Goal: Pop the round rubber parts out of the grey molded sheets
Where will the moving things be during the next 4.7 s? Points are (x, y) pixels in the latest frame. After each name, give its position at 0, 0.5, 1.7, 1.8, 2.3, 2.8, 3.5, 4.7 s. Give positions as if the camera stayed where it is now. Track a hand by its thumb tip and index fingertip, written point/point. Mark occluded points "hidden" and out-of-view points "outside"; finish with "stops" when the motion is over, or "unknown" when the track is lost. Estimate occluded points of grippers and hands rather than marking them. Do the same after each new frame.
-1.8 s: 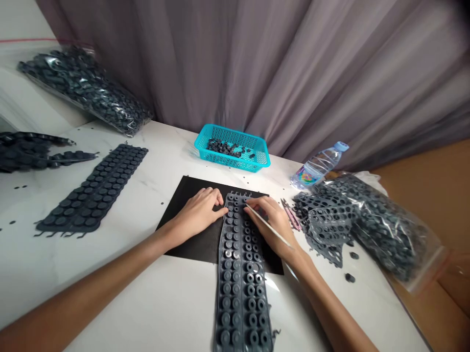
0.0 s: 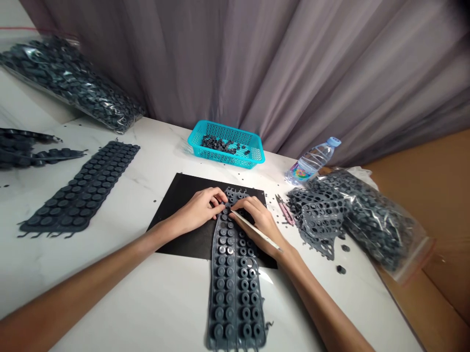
thin white stick tool: (256, 230) (253, 228) (286, 209) (283, 212) (262, 229) (259, 230) (255, 239) (252, 230)
left hand: (226, 207)/(226, 203) (225, 207)/(226, 203) (222, 203)/(224, 203) (221, 203)/(224, 203) (221, 198)/(223, 197) (225, 210)/(227, 205) (224, 211)/(227, 205) (220, 209)/(221, 206)
right hand: (233, 216)/(232, 211) (233, 215)/(231, 209) (274, 198)/(275, 193) (267, 198)/(269, 190) (236, 218)/(235, 216) (233, 217)/(233, 216) (231, 214)/(228, 208) (227, 218)/(228, 214)

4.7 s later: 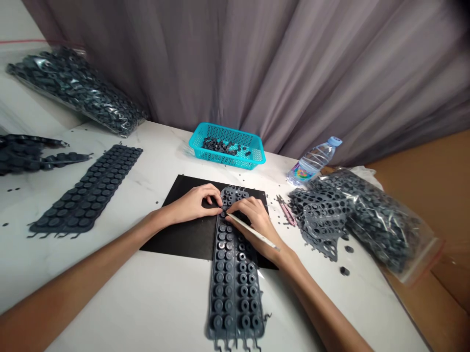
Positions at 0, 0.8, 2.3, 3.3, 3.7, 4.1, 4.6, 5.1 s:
thin white stick tool: (253, 231) (248, 241) (251, 234) (253, 232) (252, 232) (249, 242) (257, 228) (287, 210)
right hand: (228, 219)/(229, 215) (226, 214)/(225, 208) (229, 220)/(228, 216) (229, 218)/(229, 216) (230, 217)/(228, 214) (227, 217)/(224, 209) (246, 200)/(245, 195) (277, 198)/(277, 189)

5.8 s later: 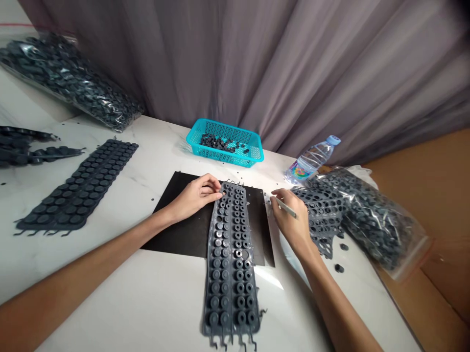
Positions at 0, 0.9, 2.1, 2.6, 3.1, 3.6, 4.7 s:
thin white stick tool: (285, 206) (283, 205) (255, 226) (253, 229) (247, 241) (256, 230) (247, 236)
left hand: (223, 196)/(219, 189) (220, 194)/(220, 183) (222, 208)/(223, 204) stops
right hand: (274, 198)/(271, 196) (262, 191)/(258, 189) (230, 215)/(230, 214) (230, 215)/(229, 211) (226, 215)/(227, 208) (231, 216)/(231, 215) (245, 200)/(243, 194)

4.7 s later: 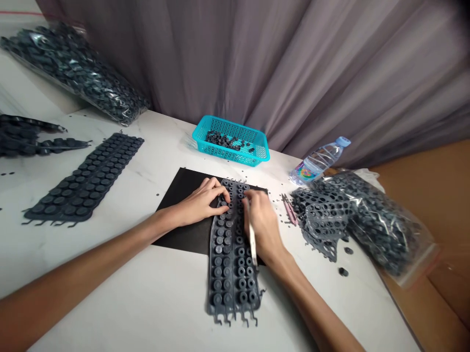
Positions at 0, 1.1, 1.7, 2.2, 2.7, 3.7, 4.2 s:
thin white stick tool: (251, 235) (252, 230) (248, 230) (247, 237) (253, 228) (244, 241) (294, 208)
left hand: (228, 208)/(228, 201) (222, 207)/(219, 202) stops
right hand: (250, 199)/(248, 193) (229, 214)/(227, 211) (226, 212)/(223, 206) (227, 210)/(224, 204) (228, 213)/(228, 212) (226, 211)/(223, 205) (289, 198)/(290, 192)

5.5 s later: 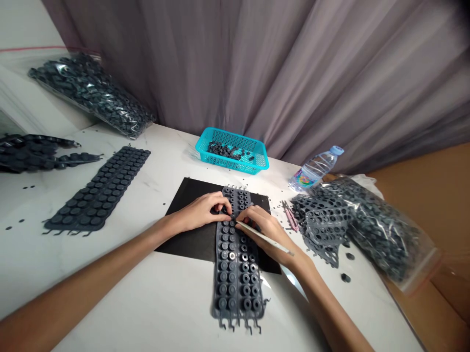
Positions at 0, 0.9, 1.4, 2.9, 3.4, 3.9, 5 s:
thin white stick tool: (264, 238) (284, 217) (278, 232) (261, 250) (285, 222) (260, 241) (261, 236)
right hand: (240, 224)/(237, 224) (273, 201)/(270, 200) (254, 214)/(251, 209) (239, 221)/(236, 216) (277, 210)/(276, 200) (235, 227)/(234, 225) (253, 209)/(252, 201)

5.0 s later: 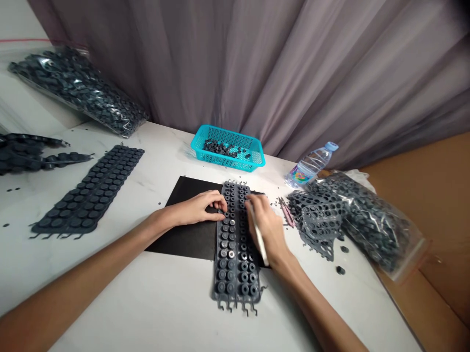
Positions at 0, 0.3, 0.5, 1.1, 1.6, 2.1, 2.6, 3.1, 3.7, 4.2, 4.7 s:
thin white stick tool: (258, 233) (289, 213) (281, 223) (263, 237) (259, 241) (262, 241) (272, 226) (255, 239) (249, 250) (285, 214) (259, 242)
right hand: (250, 206)/(249, 199) (282, 201)/(284, 194) (258, 207)/(258, 197) (237, 224)/(235, 223) (235, 225)/(231, 220) (247, 209)/(243, 202) (253, 210)/(251, 202) (230, 224)/(229, 222) (226, 223)/(222, 217) (279, 205)/(279, 201) (230, 229)/(229, 225)

